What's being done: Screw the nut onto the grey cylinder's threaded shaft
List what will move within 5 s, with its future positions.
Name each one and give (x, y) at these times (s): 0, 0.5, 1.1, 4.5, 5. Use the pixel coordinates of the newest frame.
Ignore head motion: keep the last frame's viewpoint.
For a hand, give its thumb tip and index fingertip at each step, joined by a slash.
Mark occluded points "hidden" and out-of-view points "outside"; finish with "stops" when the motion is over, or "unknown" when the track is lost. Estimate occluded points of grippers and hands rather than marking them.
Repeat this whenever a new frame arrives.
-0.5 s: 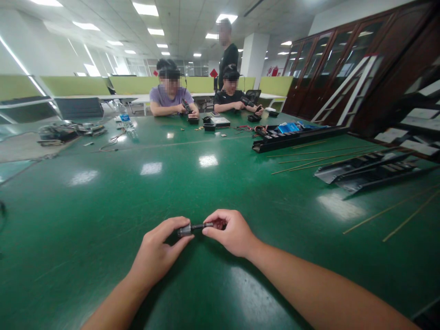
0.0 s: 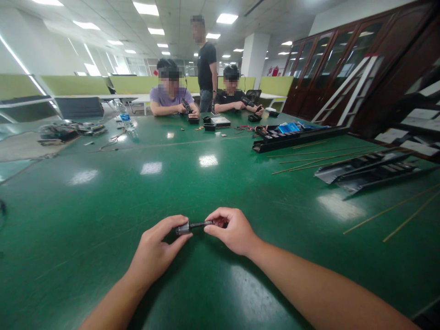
right hand: (205, 229)/(205, 225) (206, 229)/(206, 224) (206, 229)/(206, 223) (207, 262)/(194, 248) (206, 266)/(194, 248)

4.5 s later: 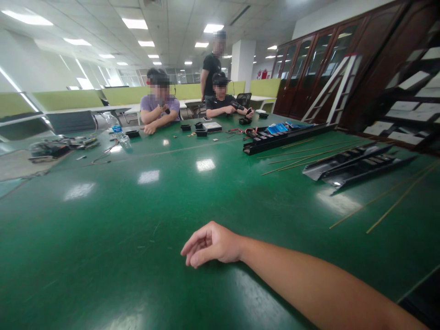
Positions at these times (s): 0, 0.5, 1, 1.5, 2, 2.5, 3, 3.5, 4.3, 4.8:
grey cylinder with threaded shaft: hidden hidden (134, 244) (180, 239) (186, 243) (185, 242) (185, 242) stops
right hand: (191, 268)/(181, 256) (191, 273)/(181, 256) (192, 247)/(188, 236) (197, 247)/(189, 229) (193, 249)/(188, 236) (192, 246)/(189, 241) (192, 244)/(188, 241) (191, 246)/(189, 242) (190, 243)/(189, 239) (191, 242)/(190, 239)

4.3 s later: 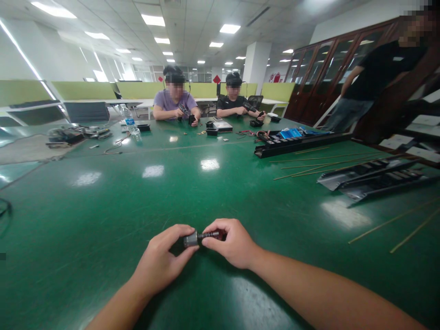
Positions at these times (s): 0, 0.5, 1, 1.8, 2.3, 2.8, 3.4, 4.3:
grey cylinder with threaded shaft: (195, 239) (194, 239) (194, 238) (193, 236) (190, 235) (189, 233) stops
dark ribbed nut: (206, 236) (208, 234) (209, 234) (210, 232) (211, 230) (212, 230) stops
left hand: (194, 245)/(194, 232) (194, 246)/(193, 232) (193, 245)/(193, 231) (192, 243)/(192, 230) (189, 243)/(189, 228) (188, 241)/(188, 227) (186, 240)/(186, 226) (185, 240)/(185, 225)
right hand: (204, 242)/(202, 238) (204, 241)/(203, 238) (205, 241)/(203, 238) (204, 239)/(204, 235) (204, 239)/(204, 233) (205, 237)/(205, 231) stops

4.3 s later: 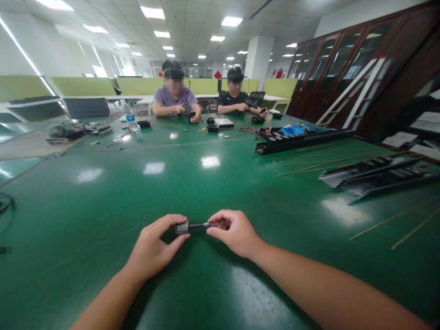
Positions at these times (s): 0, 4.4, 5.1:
grey cylinder with threaded shaft: (186, 227) (143, 233) (196, 235)
dark ribbed nut: (215, 224) hidden (203, 234)
left hand: (186, 235)/(185, 221) (169, 241)/(158, 220) (195, 242)/(198, 225)
right hand: (207, 232)/(207, 226) (210, 235)/(207, 239) (215, 243)/(204, 224)

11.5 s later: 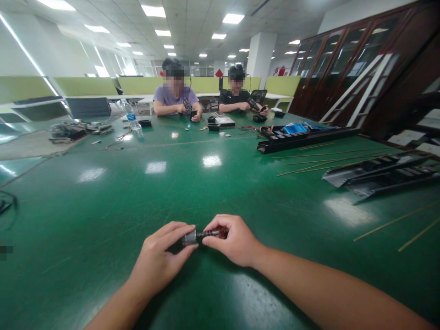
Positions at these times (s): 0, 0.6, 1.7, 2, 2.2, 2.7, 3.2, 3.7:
grey cylinder with threaded shaft: (194, 237) (193, 237) (191, 234) (190, 234) (188, 233) stops
dark ribbed nut: (209, 234) (210, 232) (211, 231) (212, 230) (212, 229) (214, 229) stops
left hand: (194, 243)/(197, 229) (193, 243)/(196, 229) (190, 240)/(193, 226) (190, 239)/(193, 225) (189, 240)/(192, 225) (186, 238)/(189, 225) stops

